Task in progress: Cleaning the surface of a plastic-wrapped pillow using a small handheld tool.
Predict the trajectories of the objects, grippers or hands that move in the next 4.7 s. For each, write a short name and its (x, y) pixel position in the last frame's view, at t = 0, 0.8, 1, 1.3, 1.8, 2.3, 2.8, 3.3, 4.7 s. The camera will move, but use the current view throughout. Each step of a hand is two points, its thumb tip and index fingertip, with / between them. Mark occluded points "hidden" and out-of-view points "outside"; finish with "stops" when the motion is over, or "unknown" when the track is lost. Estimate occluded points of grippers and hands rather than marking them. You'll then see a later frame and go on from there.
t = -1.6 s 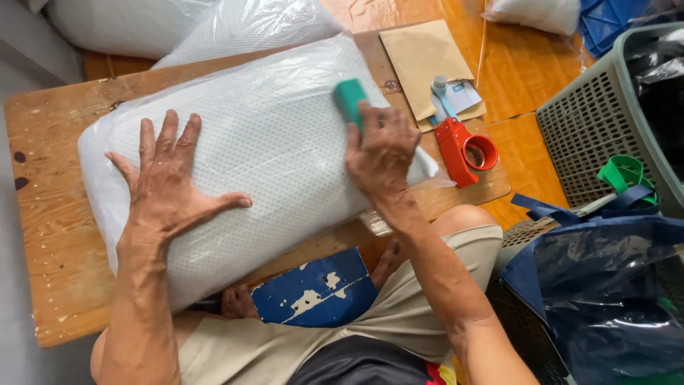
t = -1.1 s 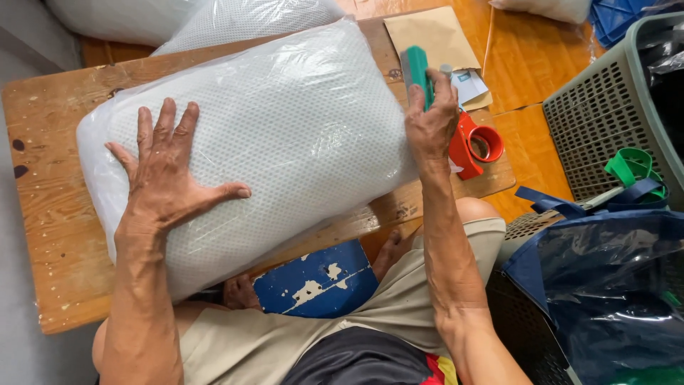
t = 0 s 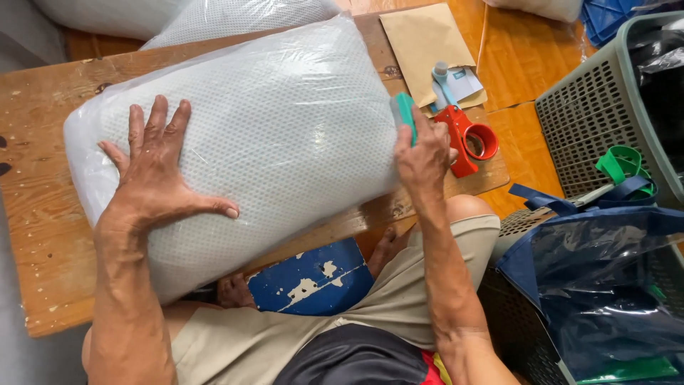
green and grey cleaning block: (405, 120) (407, 142) (390, 170) (296, 215) (352, 190) (420, 152) (369, 46) (375, 23) (218, 154)
left hand: (235, 217)/(186, 100) (231, 217)/(184, 101) (230, 215)/(185, 100) (229, 216)/(182, 100) (229, 218)/(182, 101) (231, 222)/(188, 104) (234, 223)/(189, 107) (236, 220)/(190, 105) (254, 155)/(182, 118)
right hand: (401, 128)/(412, 105) (395, 155)/(426, 129) (367, 187)/(398, 160) (299, 222)/(310, 200) (340, 202)/(372, 178) (418, 159)/(437, 133) (376, 62)/(368, 29) (373, 49)/(366, 23) (322, 87)/(337, 54)

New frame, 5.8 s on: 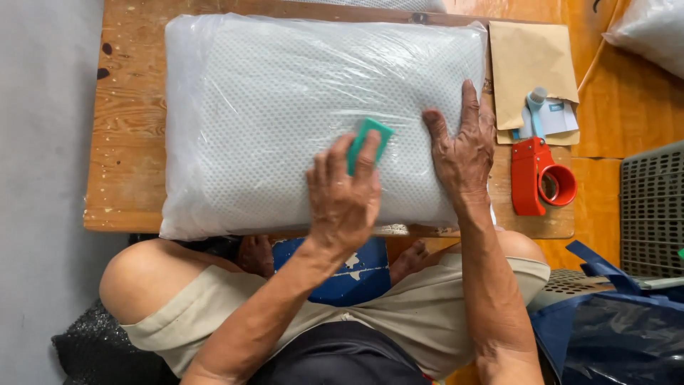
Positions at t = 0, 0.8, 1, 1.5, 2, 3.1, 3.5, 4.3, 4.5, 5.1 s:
green and grey cleaning block: (367, 148) (176, 173) (260, 190) (191, 226) (208, 231) (346, 65) (329, 1) hidden hidden (253, 6)
left hand: (362, 169)/(364, 129) (203, 179)/(164, 162) (289, 198)/(255, 179) (225, 226)/(165, 222) (237, 230)/(193, 231) (341, 86)/(331, 52) (330, 22)/outside (315, 11)/outside (186, 8)/outside (257, 14)/outside
right hand: (431, 111)/(470, 77) (432, 106)/(469, 77) (434, 105)/(472, 77) (432, 108)/(471, 77) (435, 111)/(474, 79) (450, 115)/(475, 87) stops

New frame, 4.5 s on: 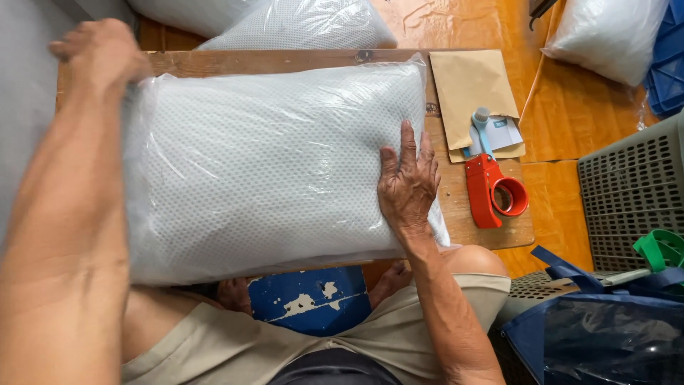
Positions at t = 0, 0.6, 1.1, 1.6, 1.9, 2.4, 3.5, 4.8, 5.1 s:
white plastic-wrapped pillow: (278, 171) (278, 171) (278, 171) (278, 171) (278, 171) (278, 171) (233, 180) (182, 184) (178, 186)
green and grey cleaning block: hidden (191, 71) (211, 156) (311, 269) (145, 292) (214, 249) (352, 299) (373, 233) (405, 230)
left hand: (133, 73)/(111, 47) (195, 78)/(189, 65) (227, 174)/(191, 139) (307, 273)/(291, 262) (172, 289)/(120, 290) (234, 262)/(176, 235) (163, 135)/(120, 139) (213, 208)/(188, 118) (285, 215)/(278, 130)
right hand: (385, 152)/(406, 124) (388, 150)/(407, 125) (386, 146)/(405, 121) (387, 134)/(405, 111) (388, 135)/(405, 114) (329, 209)/(342, 168) (356, 325)/(351, 295) (374, 240)/(371, 223) (402, 244)/(404, 216)

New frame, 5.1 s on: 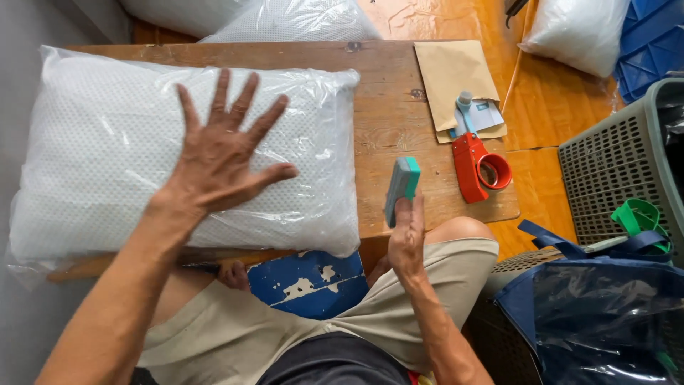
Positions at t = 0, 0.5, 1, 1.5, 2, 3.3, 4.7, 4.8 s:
green and grey cleaning block: (402, 190) (322, 91) (308, 79) (303, 94) (320, 133) (338, 110) (369, 180) (369, 180)
left hand: (293, 166)/(284, 91) (322, 193)/(275, 100) (325, 190)/(276, 98) (325, 190)/(276, 99) (324, 188)/(276, 98) (296, 130)/(274, 94) (309, 152)/(283, 107) (309, 154)/(282, 107)
right hand: (400, 201)/(400, 179) (325, 108)/(331, 77) (319, 75)/(320, 59) (312, 95)/(317, 72) (325, 138)/(333, 110) (343, 125)/(344, 98) (309, 88)/(308, 92) (309, 90)/(308, 93)

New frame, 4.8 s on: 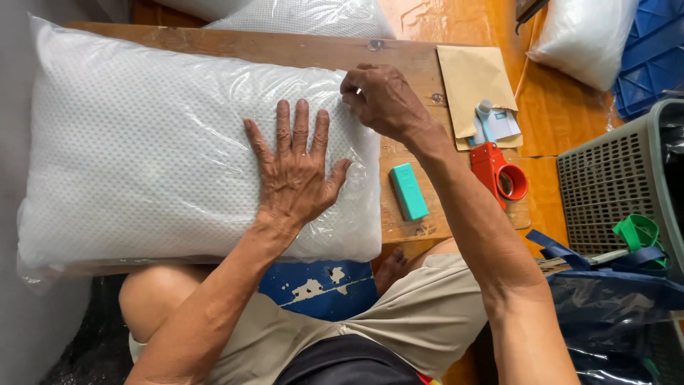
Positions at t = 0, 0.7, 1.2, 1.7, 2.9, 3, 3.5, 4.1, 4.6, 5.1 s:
green and grey cleaning block: (408, 191) (408, 191) (408, 191) (408, 191) (381, 96) (356, 84) (344, 222) (375, 72) (397, 203) (395, 215)
left hand: (349, 162)/(326, 112) (349, 163)/(324, 113) (351, 164)/(330, 113) (348, 165)/(345, 126) (325, 93)/(318, 68) (323, 87)/(319, 67) (342, 90)/(324, 71) (351, 95)/(320, 64) (351, 86)/(323, 62) (353, 85)/(323, 66)
right hand: (349, 94)/(347, 97) (348, 67)/(346, 77) (375, 102)/(375, 104) (342, 98)/(342, 99) (368, 97)/(379, 70) (349, 95)/(353, 68) (354, 233)/(335, 225) (374, 69)/(375, 54) (397, 212)/(395, 183) (373, 233)/(353, 225)

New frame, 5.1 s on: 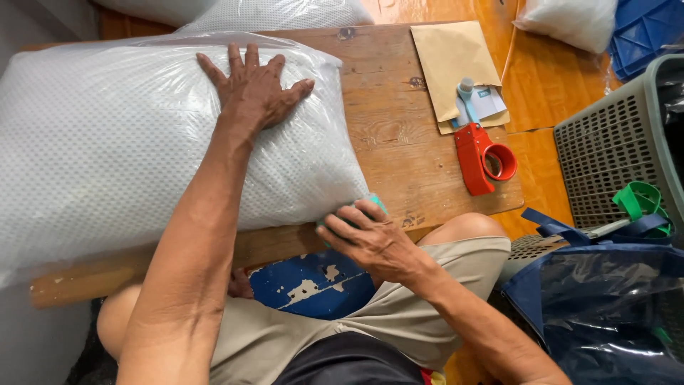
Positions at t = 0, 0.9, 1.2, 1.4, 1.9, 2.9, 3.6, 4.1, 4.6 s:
white plastic-wrapped pillow: (173, 148) (173, 148) (173, 148) (173, 148) (173, 148) hidden (190, 123) (214, 190) (210, 122)
green and grey cleaning block: (366, 211) (355, 144) (320, 86) (338, 69) (334, 71) (386, 138) (411, 138) (415, 185) (419, 118)
left hand: (309, 79)/(279, 63) (317, 139)/(281, 81) (328, 172)/(286, 113) (329, 174)/(286, 121) (328, 175)/(283, 124) unknown
right hand: (342, 233)/(321, 226) (348, 142)/(357, 124) (319, 108)/(324, 69) (328, 71)/(333, 60) (330, 71)/(346, 88) (376, 105)/(373, 125) (422, 94)/(404, 83) (395, 195)/(393, 188) (418, 97)/(424, 90)

